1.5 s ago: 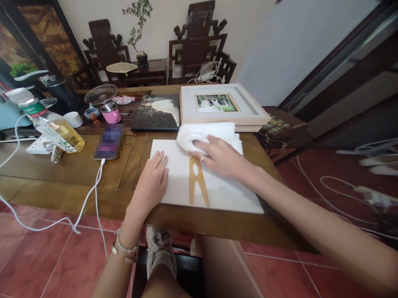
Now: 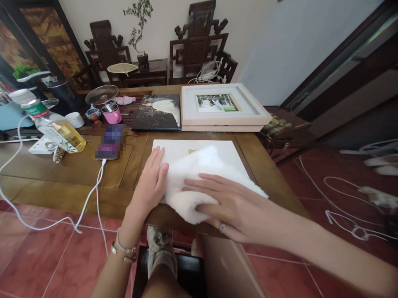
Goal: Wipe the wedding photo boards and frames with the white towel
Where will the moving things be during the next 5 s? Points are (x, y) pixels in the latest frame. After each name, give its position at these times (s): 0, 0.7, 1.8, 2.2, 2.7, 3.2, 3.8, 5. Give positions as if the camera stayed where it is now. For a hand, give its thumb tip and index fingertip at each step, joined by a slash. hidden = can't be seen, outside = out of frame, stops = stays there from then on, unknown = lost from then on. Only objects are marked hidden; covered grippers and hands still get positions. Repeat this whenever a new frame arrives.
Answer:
white towel: (208, 182) (187, 139) (236, 138) (265, 203) (240, 137) (257, 201) (250, 176) (252, 190)
left hand: (167, 164)/(167, 150) (170, 171)/(169, 156) (170, 170)/(170, 156) (171, 169)/(170, 156) (170, 172)/(169, 157) stops
right hand: (207, 211)/(197, 214) (179, 150)/(180, 155) (226, 153)/(219, 154) (268, 238)/(254, 241) (232, 153)/(225, 154) (263, 234)/(249, 234) (240, 198)/(230, 196) (254, 220)/(246, 219)

